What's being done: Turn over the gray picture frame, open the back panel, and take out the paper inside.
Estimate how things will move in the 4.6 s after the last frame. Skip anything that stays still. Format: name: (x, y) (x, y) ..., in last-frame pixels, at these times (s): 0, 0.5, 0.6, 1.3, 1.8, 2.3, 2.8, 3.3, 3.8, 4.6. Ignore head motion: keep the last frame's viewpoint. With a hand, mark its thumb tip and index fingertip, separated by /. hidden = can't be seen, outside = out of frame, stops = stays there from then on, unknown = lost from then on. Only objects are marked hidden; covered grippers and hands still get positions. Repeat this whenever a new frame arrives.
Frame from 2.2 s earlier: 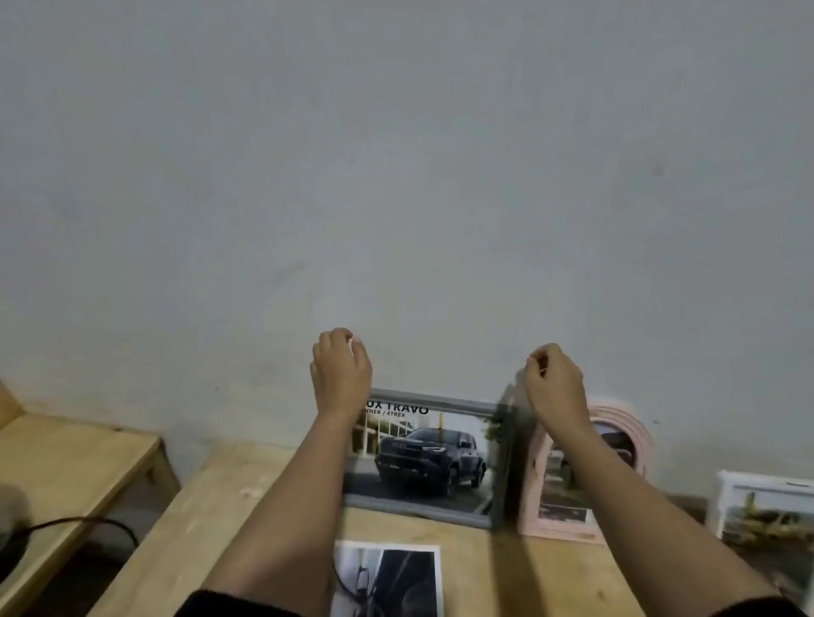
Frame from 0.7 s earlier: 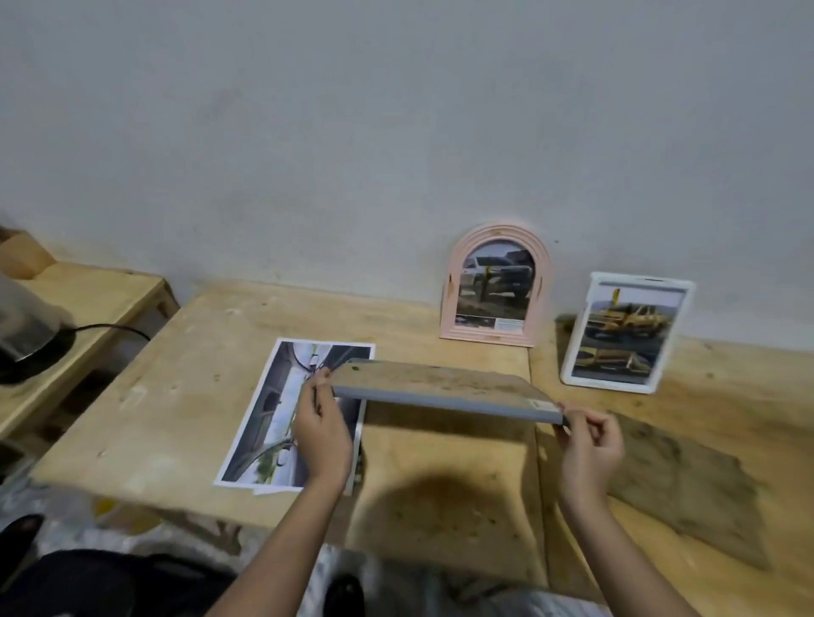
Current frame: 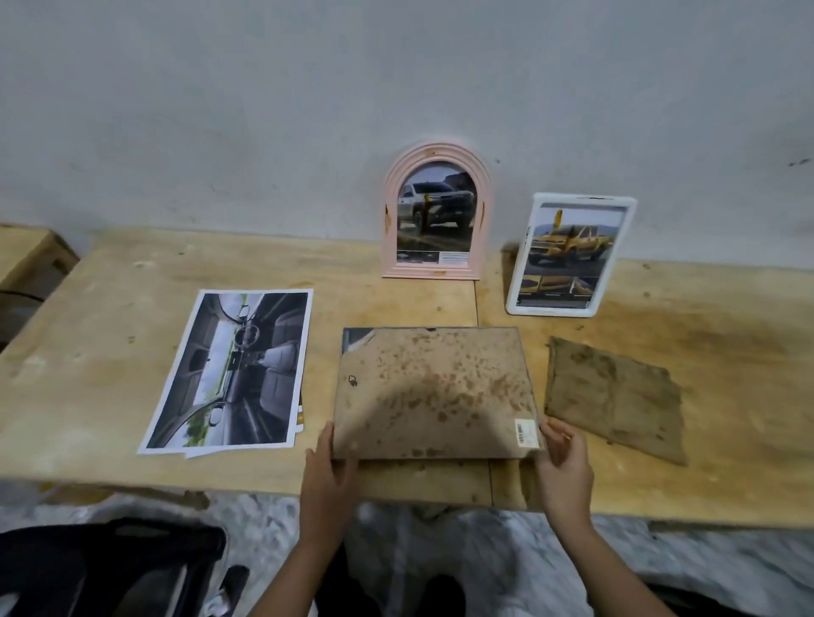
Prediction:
gray picture frame: (435, 393) (440, 390) (440, 390) (445, 397) (450, 396) (441, 457) (452, 404) (443, 384) stops
stained brown back panel: (435, 393) (424, 383) (422, 382) (417, 375) (423, 379) (421, 365) (392, 281) (662, 378) (777, 445) (762, 429)
left hand: (358, 441)/(335, 421) (374, 449)/(328, 413) (374, 450)/(329, 413) (383, 453)/(332, 408) (384, 450)/(335, 405) (385, 448)/(338, 412) (397, 451)/(349, 425) (391, 447)/(344, 406) stops
right hand: (536, 444)/(547, 423) (359, 386)/(347, 348) (358, 383)/(346, 344) (355, 379)/(346, 354) (360, 376)/(360, 354) (356, 359)/(354, 345) (368, 200)/(397, 177) (728, 471)/(725, 449) (686, 442)/(683, 431) (499, 439)/(538, 420)

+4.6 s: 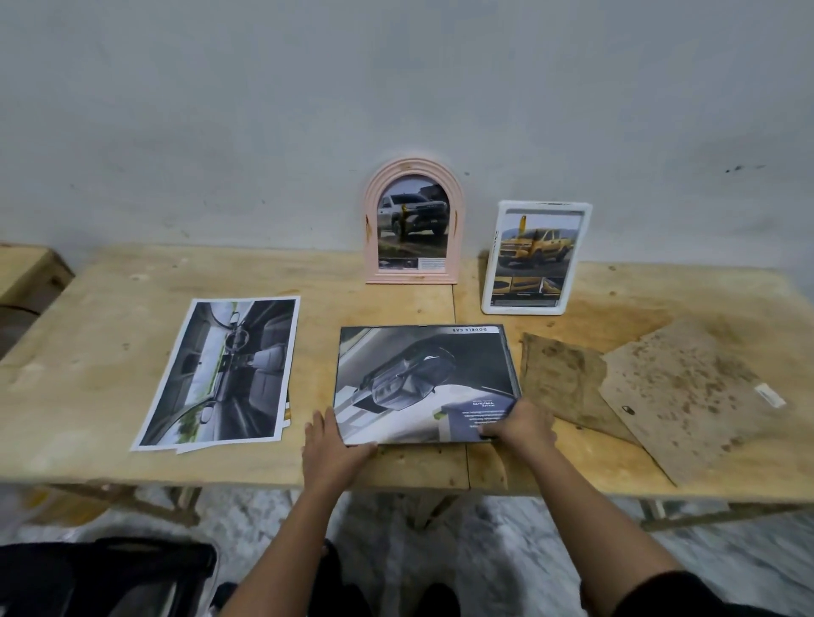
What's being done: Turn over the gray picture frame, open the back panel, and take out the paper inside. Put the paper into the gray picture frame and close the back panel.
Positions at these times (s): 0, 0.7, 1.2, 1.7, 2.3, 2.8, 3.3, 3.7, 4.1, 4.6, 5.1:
gray picture frame: (426, 384) (429, 382) (430, 380) (451, 387) stops
dark 'Double Cab' brochure page: (426, 384) (471, 379) (459, 288) (219, 303) (72, 371) (89, 382) (72, 387) (69, 380) stops
white-bordered car interior picture: (223, 371) (223, 371) (223, 371) (223, 371) (223, 371) (223, 371) (223, 371) (221, 370) (212, 375) (228, 249) (397, 291)
left hand: (374, 436)/(325, 403) (374, 437)/(325, 403) (352, 430)/(330, 412) (106, 345)/(135, 320) outside (65, 374)/(50, 354) (43, 384)/(29, 363) (154, 363)/(152, 355) (178, 355)/(168, 360) (191, 228)/(204, 220) (398, 356)/(441, 317)
right hand: (474, 427)/(512, 410) (551, 379)/(543, 383) (487, 248)/(480, 246) (221, 163)/(217, 170) (136, 353)/(152, 328) (92, 382)/(109, 348) (75, 400)/(86, 361) (269, 353)/(283, 343) (263, 366)/(274, 359) (310, 274)/(309, 263) (513, 235)/(471, 259)

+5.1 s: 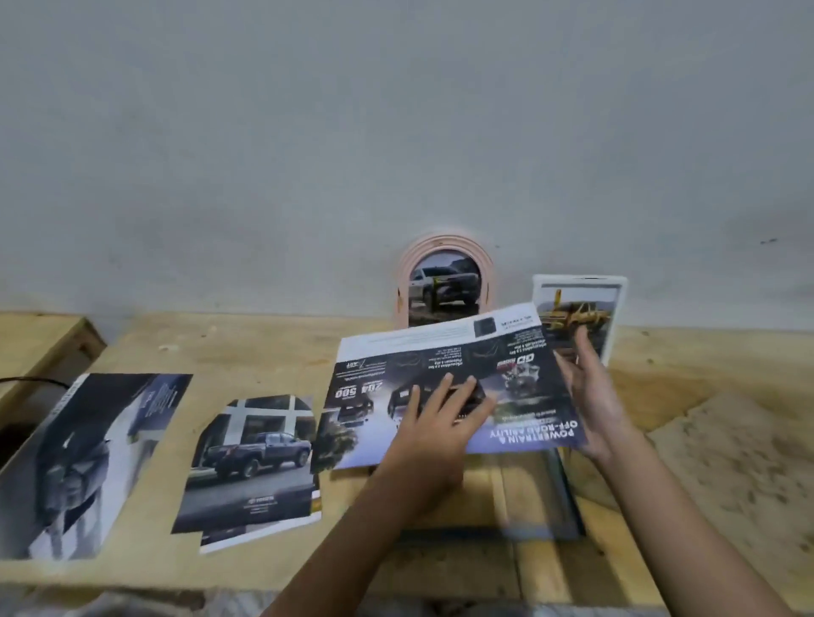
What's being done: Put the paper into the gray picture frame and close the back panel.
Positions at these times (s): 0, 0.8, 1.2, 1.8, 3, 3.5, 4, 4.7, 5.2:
stained brown back panel: (738, 477) (738, 477) (738, 477) (760, 482) (697, 463) (478, 465) (465, 468) stops
white-bordered car interior picture: (448, 388) (462, 467) (461, 470) (386, 411) stops
left hand: (447, 454)/(489, 408) (462, 516)/(446, 459) (455, 489)/(446, 451) (671, 449)/(647, 440) (641, 459)/(610, 434) (399, 472)/(379, 461) (378, 481)/(371, 462) (376, 490)/(374, 488) (407, 496)/(377, 489)
right hand: (567, 329)/(520, 349) (489, 498)/(505, 448) (497, 491)/(511, 445) (805, 487)/(812, 491) (800, 515)/(774, 500) (563, 500)/(571, 487) (551, 513)/(564, 476) (547, 516)/(562, 464) (531, 517)/(564, 469)

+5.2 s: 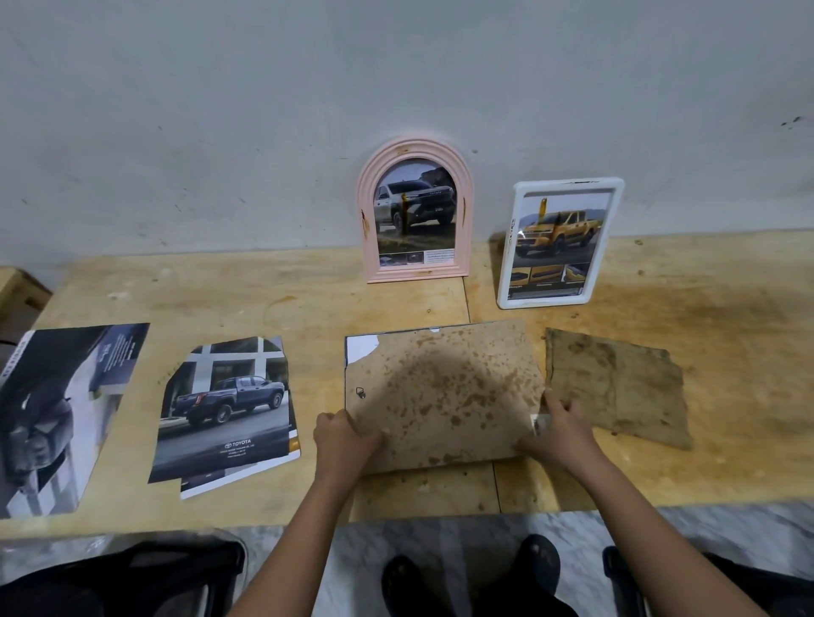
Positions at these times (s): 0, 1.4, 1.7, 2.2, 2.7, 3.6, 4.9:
gray picture frame: (443, 399) (443, 399) (443, 399) (443, 399) (443, 399) (434, 373) (437, 389)
stained brown back panel: (444, 397) (443, 398) (442, 399) (442, 398) (447, 398) (434, 374) hidden
white-bordered car interior picture: (361, 347) (361, 347) (361, 347) (361, 347) (361, 347) (336, 313) (435, 389)
left hand: (384, 430)/(355, 425) (396, 426)/(388, 366) (393, 412)/(408, 360) (395, 432)/(407, 362) (390, 436)/(407, 368) (333, 404)/(324, 395) (338, 453)/(339, 433)
right hand: (510, 440)/(544, 391) (485, 418)/(499, 364) (483, 421)/(483, 335) (481, 424)/(472, 345) (486, 429)/(472, 357) (507, 382)/(546, 361) (558, 404)/(572, 374)

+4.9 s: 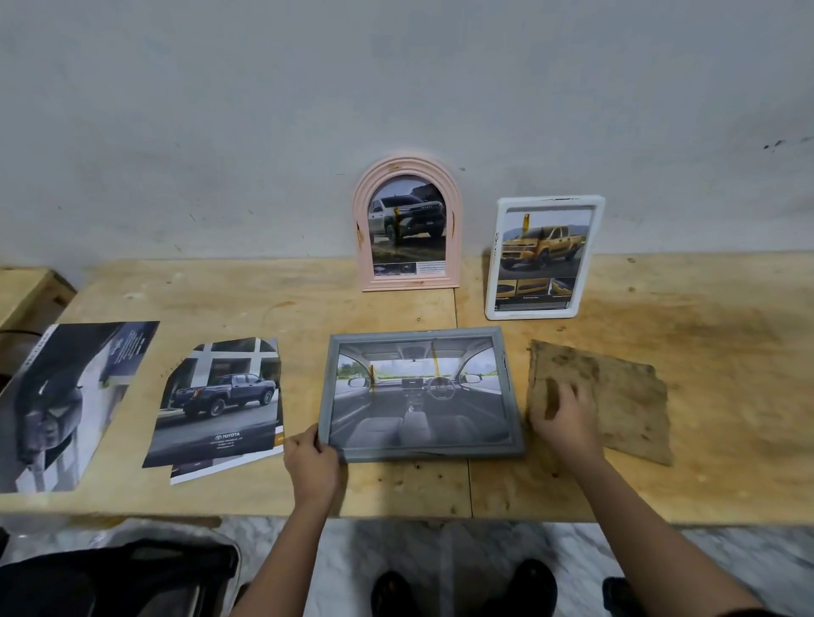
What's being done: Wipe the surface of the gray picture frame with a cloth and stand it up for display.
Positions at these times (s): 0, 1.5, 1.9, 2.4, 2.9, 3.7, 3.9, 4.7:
white-bordered car interior picture: (420, 394) (396, 364) (396, 364) (396, 364) (390, 368) (386, 394) (393, 386) (402, 379)
brown cloth: (600, 399) (403, 408) (385, 408) (436, 358) (300, 417) (340, 337) (340, 334) (399, 324)
left hand: (320, 450)/(323, 432) (384, 400)/(379, 373) (398, 369)/(400, 362) (307, 402)/(309, 396) (317, 460)/(316, 451) (318, 439)/(319, 441) (319, 411)/(316, 412) (319, 408)/(317, 416)
right hand: (537, 413)/(553, 385) (427, 393)/(435, 392) (399, 379)/(378, 380) (431, 336)/(431, 337) (322, 430)/(289, 421) (323, 371)/(308, 357) (325, 368)/(319, 361) (383, 342)/(376, 330)

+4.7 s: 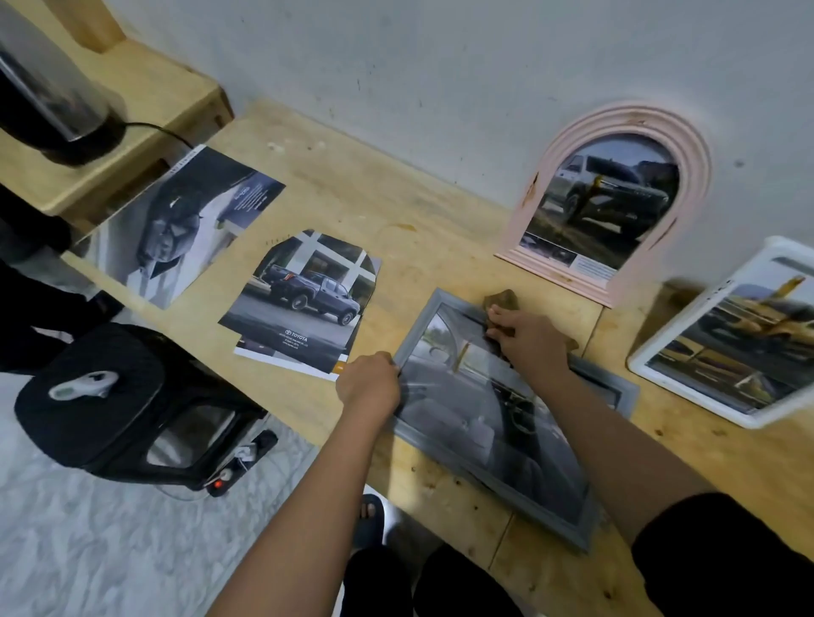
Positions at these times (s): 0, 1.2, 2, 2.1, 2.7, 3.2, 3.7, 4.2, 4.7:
white-bordered car interior picture: (502, 413) (517, 431) (472, 417) (474, 421) (469, 421) (462, 418) (458, 416) (466, 418) (465, 411)
brown cloth: (519, 318) (638, 421) (572, 540) (546, 532) (417, 448) (408, 436) (473, 506) (379, 452) (509, 497)
left hand: (390, 360)/(384, 363) (392, 364)/(379, 373) (398, 362)/(388, 373) (400, 362)/(389, 373) (402, 365)/(389, 379) (402, 366)/(387, 382) (402, 368)/(384, 381) (401, 368)/(386, 374) (398, 367)/(392, 352)
right hand: (489, 327)/(488, 309) (613, 436)/(604, 413) (550, 536)/(545, 524) (525, 525)/(520, 515) (390, 433)/(390, 419) (410, 434)/(400, 424) (455, 496)/(461, 474) (346, 429)/(371, 400) (570, 496)/(561, 482)

